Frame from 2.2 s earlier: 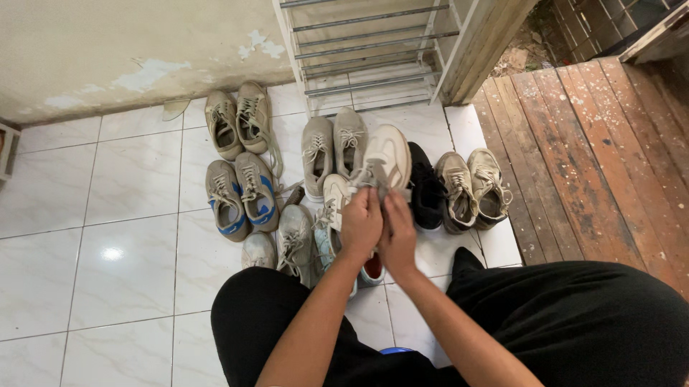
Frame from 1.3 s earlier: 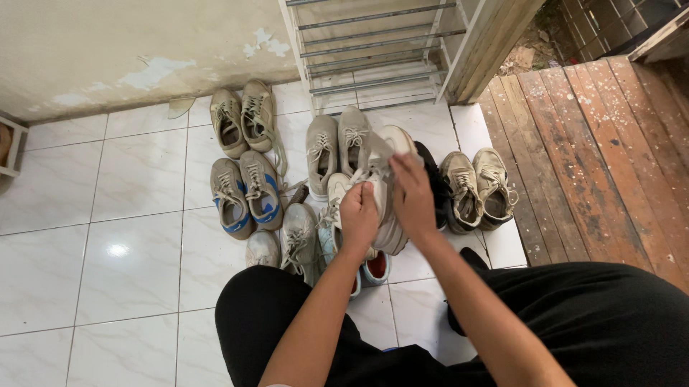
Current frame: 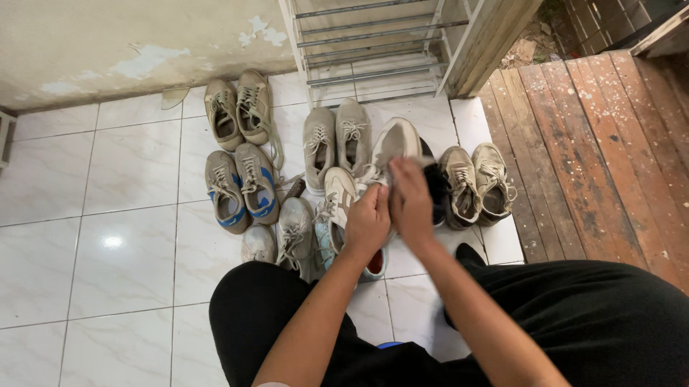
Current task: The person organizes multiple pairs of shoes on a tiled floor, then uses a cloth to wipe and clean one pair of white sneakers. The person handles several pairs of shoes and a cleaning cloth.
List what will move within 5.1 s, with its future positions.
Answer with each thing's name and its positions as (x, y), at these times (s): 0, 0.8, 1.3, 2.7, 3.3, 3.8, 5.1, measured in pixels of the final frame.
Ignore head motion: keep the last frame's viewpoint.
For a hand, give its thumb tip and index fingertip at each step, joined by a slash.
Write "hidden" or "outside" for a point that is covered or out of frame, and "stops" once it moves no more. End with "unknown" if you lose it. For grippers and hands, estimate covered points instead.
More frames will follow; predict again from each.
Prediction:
white sneaker with tan stripes: (388, 174) (406, 189) (391, 171) (395, 195) (380, 175) (402, 192) (407, 189)
small grey cleaning cloth: (397, 149) (428, 125) (395, 177) (399, 158) (384, 177) (408, 155) (421, 138)
left hand: (385, 188)/(385, 195) (404, 203)/(399, 211) (378, 182)/(384, 190) (392, 203)/(392, 211) (372, 189)/(377, 195) (402, 204)/(397, 214) (408, 211)/(405, 218)
right hand: (395, 182)/(393, 163) (436, 141)/(434, 122) (387, 215)/(387, 192) (413, 169)/(412, 151) (384, 212)/(383, 188) (424, 163)/(423, 144) (436, 147)/(436, 129)

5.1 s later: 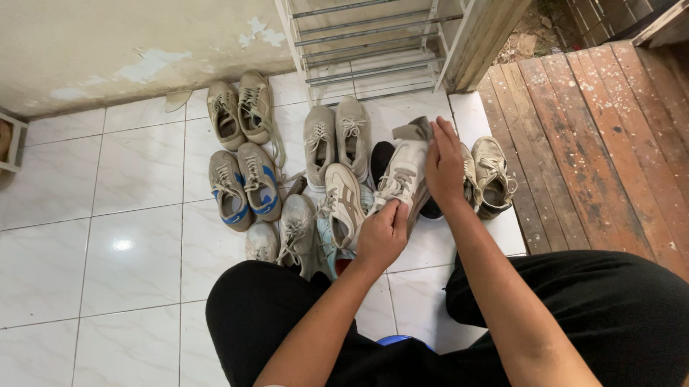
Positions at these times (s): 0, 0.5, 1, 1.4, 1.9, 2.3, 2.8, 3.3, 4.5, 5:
white sneaker with tan stripes: (404, 183) (379, 164) (393, 185) (399, 187) (382, 172) (403, 192) (389, 175) (389, 176) (386, 167) (405, 197)
small grey cleaning cloth: (418, 131) (387, 167) (396, 157) (412, 133) (382, 172) (415, 141) (396, 159) (386, 153) (391, 163) (415, 117)
left hand: (405, 204)/(402, 212) (376, 181)/(381, 187) (393, 194)/(391, 202) (401, 200)/(398, 210) (377, 187)/(381, 194) (404, 204)/(400, 213) (385, 188)/(386, 196) (379, 183)/(384, 193) (368, 178)/(376, 186) (382, 188)/(391, 199)
right hand: (433, 141)/(433, 123) (386, 205)/(386, 182) (411, 170)/(412, 149) (423, 153)/(423, 133) (386, 215)/(386, 191) (430, 153)/(430, 135) (394, 194)/(393, 173) (397, 183)/(395, 164) (392, 199)/(398, 175) (424, 130)/(423, 115)

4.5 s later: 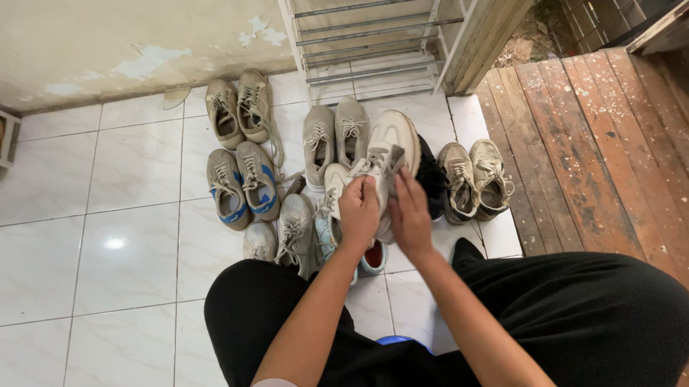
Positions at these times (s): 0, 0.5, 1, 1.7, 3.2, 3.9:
white sneaker with tan stripes: (388, 167) (406, 196) (376, 167) (408, 198) (389, 168) (395, 184)
small grey cleaning cloth: (392, 163) (416, 118) (382, 159) (424, 130) (398, 154) (415, 125)
left hand: (369, 177)/(377, 185) (383, 187)/(392, 198) (354, 173)/(364, 184) (394, 196)/(397, 202) (384, 184)/(383, 194) (392, 193)/(388, 205)
right hand: (393, 199)/(399, 175) (425, 131)/(425, 116) (376, 205)/(381, 179) (422, 135)/(425, 116) (391, 189)/(392, 170) (413, 146)/(414, 128)

